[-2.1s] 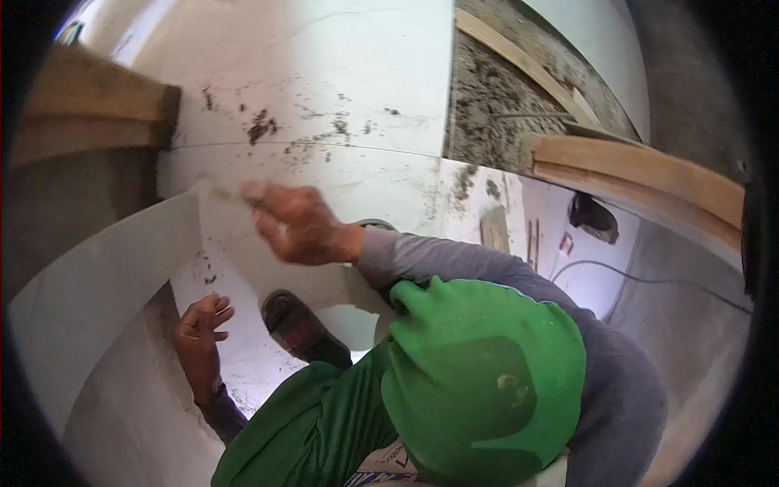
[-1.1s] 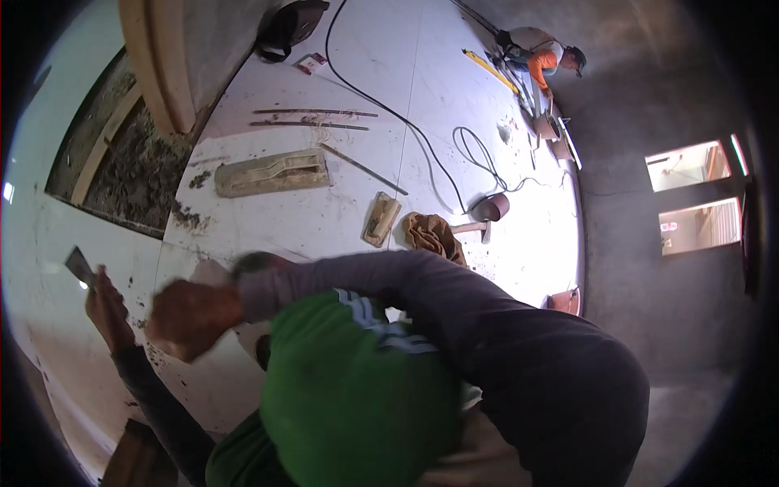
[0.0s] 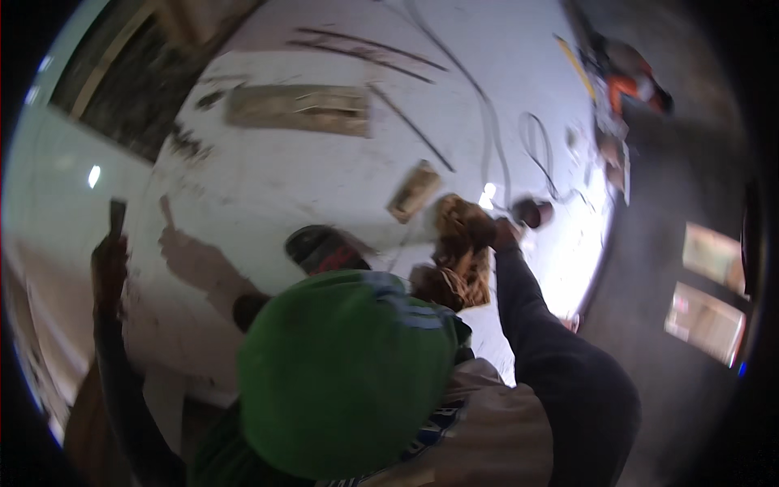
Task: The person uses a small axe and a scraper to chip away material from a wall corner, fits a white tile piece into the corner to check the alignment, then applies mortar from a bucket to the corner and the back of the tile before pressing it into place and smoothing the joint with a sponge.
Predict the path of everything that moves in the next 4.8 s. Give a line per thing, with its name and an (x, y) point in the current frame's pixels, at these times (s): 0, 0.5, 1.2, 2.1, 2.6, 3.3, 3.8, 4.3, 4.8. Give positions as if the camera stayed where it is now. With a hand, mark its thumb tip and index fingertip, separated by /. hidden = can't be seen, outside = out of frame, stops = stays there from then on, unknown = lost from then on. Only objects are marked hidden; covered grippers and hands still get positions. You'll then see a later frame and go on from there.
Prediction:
wooden-handled scraper: (116, 231) (141, 254) (133, 328) (133, 347) (126, 348) (125, 346) (126, 343) (129, 338) (127, 336)
small wooden-handled axe: hidden hidden (40, 319) (80, 414) (119, 350) (112, 364) (114, 369) (111, 362) (112, 381)
left hand: (118, 236)/(123, 246) (142, 257)/(160, 252) (128, 338)/(132, 314) (131, 345)/(143, 337) (128, 348)/(134, 335) (124, 346)/(127, 332) (122, 344)/(126, 330) stops
right hand: (481, 228)/(491, 218) (479, 162)/(488, 157) (102, 271)/(109, 257) (80, 306)/(79, 286) (148, 279)/(140, 264) (134, 281)/(127, 273) (138, 286)/(134, 284) (138, 274)/(135, 279) (132, 286)/(130, 293)

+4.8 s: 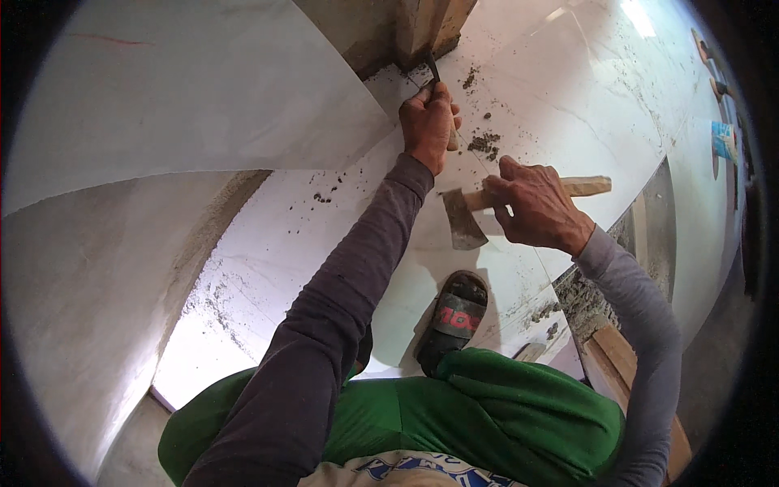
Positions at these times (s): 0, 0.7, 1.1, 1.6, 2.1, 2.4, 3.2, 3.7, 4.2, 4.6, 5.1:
wooden-handled scraper: (443, 97) (438, 96) (424, 83) (414, 94) (411, 94) (416, 93) (416, 92) (412, 95) (413, 97) (418, 97) (422, 97)
small wooden-handled axe: (511, 195) (514, 181) (511, 201) (494, 174) (493, 169) (499, 174) (498, 179) (490, 180) (493, 160) (490, 173) (492, 178)
left hand: (446, 83)/(451, 95) (441, 79)/(446, 89) (424, 85)/(434, 112) (423, 78)/(422, 89) (420, 79)/(419, 85) (423, 88)/(425, 97) (414, 85)/(425, 100) (417, 87)/(418, 92) (414, 85)/(417, 90) (418, 88)/(424, 92) (421, 84)/(433, 97)
right hand: (507, 204)/(501, 188) (512, 191)/(505, 188) (501, 215)/(497, 208) (485, 195)/(476, 188) (483, 189)/(469, 178) (489, 192)/(484, 182) (486, 201)/(485, 190) (474, 202)/(466, 190) (480, 176)/(475, 170) (472, 185)/(473, 174) (481, 196)/(479, 185)

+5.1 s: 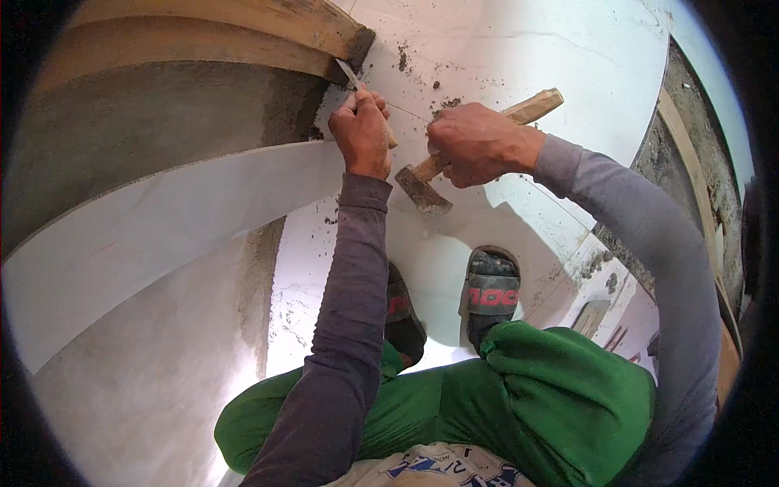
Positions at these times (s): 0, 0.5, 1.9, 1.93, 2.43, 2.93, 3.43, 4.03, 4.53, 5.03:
wooden-handled scraper: (368, 100) (370, 99) (376, 99) (376, 100) (376, 97) (378, 102) (389, 104) (387, 98) stops
small wooden-handled axe: (470, 145) (469, 145) (470, 138) (470, 138) (474, 115) (487, 143) (489, 137) (490, 133) (488, 102) (496, 119)
left hand: (359, 89)/(379, 93) (363, 86)/(376, 85) (373, 88)/(377, 84) (373, 87)/(378, 84) (362, 82)/(384, 90) (375, 91)/(383, 91) (386, 93)/(395, 95) (383, 86)/(395, 87) stops
right hand: (463, 169)/(460, 157) (459, 168)/(453, 159) (461, 163)/(454, 153) (461, 164)/(454, 154) (457, 142)/(455, 135) (477, 169)/(476, 159) (477, 159)/(475, 150) (476, 159)/(474, 142) (470, 134)/(469, 113) (474, 145)/(475, 125)

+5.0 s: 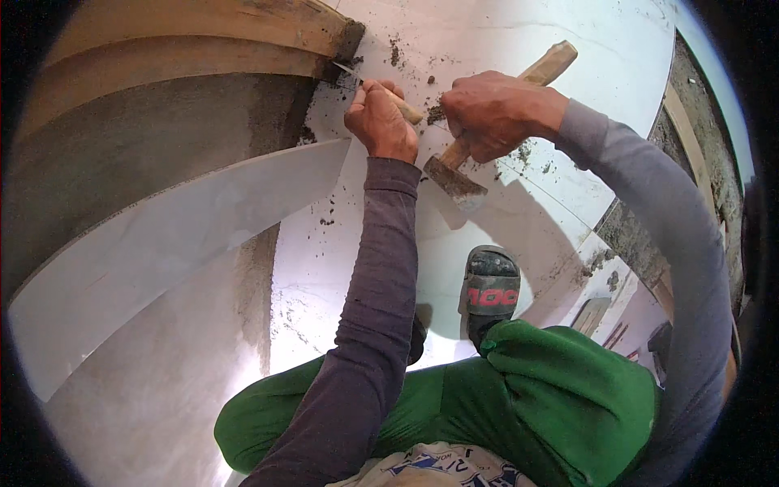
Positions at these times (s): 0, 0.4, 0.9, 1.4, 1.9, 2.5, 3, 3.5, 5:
wooden-handled scraper: (381, 93) (381, 93) (385, 85) (376, 101) (374, 94) (372, 95) (376, 95) (372, 93) (376, 69)
small wooden-handled axe: (494, 116) (495, 102) (495, 85) (499, 133) (493, 121) (478, 96) (488, 121) (490, 120) (536, 109)
left hand: (376, 83)/(386, 82) (378, 82)/(386, 81) (374, 78)/(390, 79) (370, 92)/(383, 92) (363, 85)/(384, 91) (369, 88)/(378, 84) (371, 86)/(383, 84) (365, 81)/(379, 82) (372, 67)/(381, 56)
right hand: (471, 143)/(473, 122) (477, 132)/(475, 112) (474, 108)/(474, 91) (488, 171)/(489, 157) (473, 160)/(475, 145) (454, 144)/(464, 119) (471, 152)/(467, 132) (470, 149)/(472, 130) (532, 120)/(523, 105)

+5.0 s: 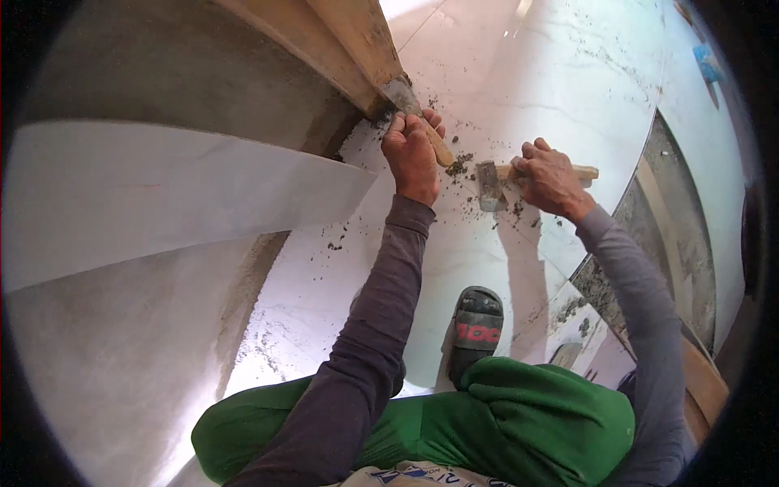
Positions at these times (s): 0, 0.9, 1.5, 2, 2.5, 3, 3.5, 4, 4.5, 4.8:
wooden-handled scraper: (419, 119) (411, 37) (390, 91) (350, 76) (361, 102) (429, 110) (397, 113) (390, 113) (388, 116) (379, 117)
long white tile piece: (170, 189) (170, 189) (170, 189) (170, 189) (170, 189) (199, 163) (219, 169) (214, 172) (216, 168) (202, 167)
left hand: (417, 117)/(424, 110) outside/(599, 459) (521, 445)/(531, 428) (435, 381)/(440, 369) (311, 331)/(299, 328) (255, 239)/(243, 211) (253, 240)/(245, 209) (250, 240)/(246, 206) (246, 240)/(242, 205) (233, 239)/(232, 208)
right hand: (527, 183)/(521, 171) (438, 46)/(444, 48) (410, 84)/(406, 75) (374, 60)/(382, 53) (373, 98)/(378, 89) (436, 104)/(441, 105) (414, 113)/(408, 110) (406, 119)/(405, 113) (407, 125)/(408, 115) (395, 117)/(396, 111)

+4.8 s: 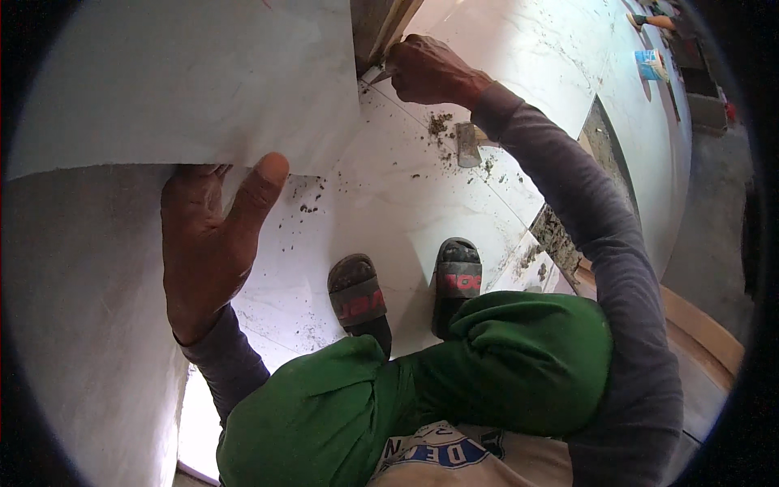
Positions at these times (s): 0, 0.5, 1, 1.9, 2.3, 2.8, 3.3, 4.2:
wooden-handled scraper: (383, 72) (417, 82) (451, 79) (445, 74) (493, 122) (479, 136) (444, 125) (373, 147)
long white tile piece: (201, 85) (222, 73) (203, 47) (205, 76) outside outside outside outside
left hand: (277, 166)/(255, 133) (307, 145)/(284, 121) (269, 84)/(206, 75) (228, 100)/(176, 98) outside outside outside outside
right hand: (402, 74)/(402, 69) (429, 85)/(428, 78) (451, 88)/(452, 78) (447, 80)/(452, 78) (493, 130)/(485, 122) (482, 150)/(475, 144) (440, 142)/(435, 134) (373, 165)/(368, 158)

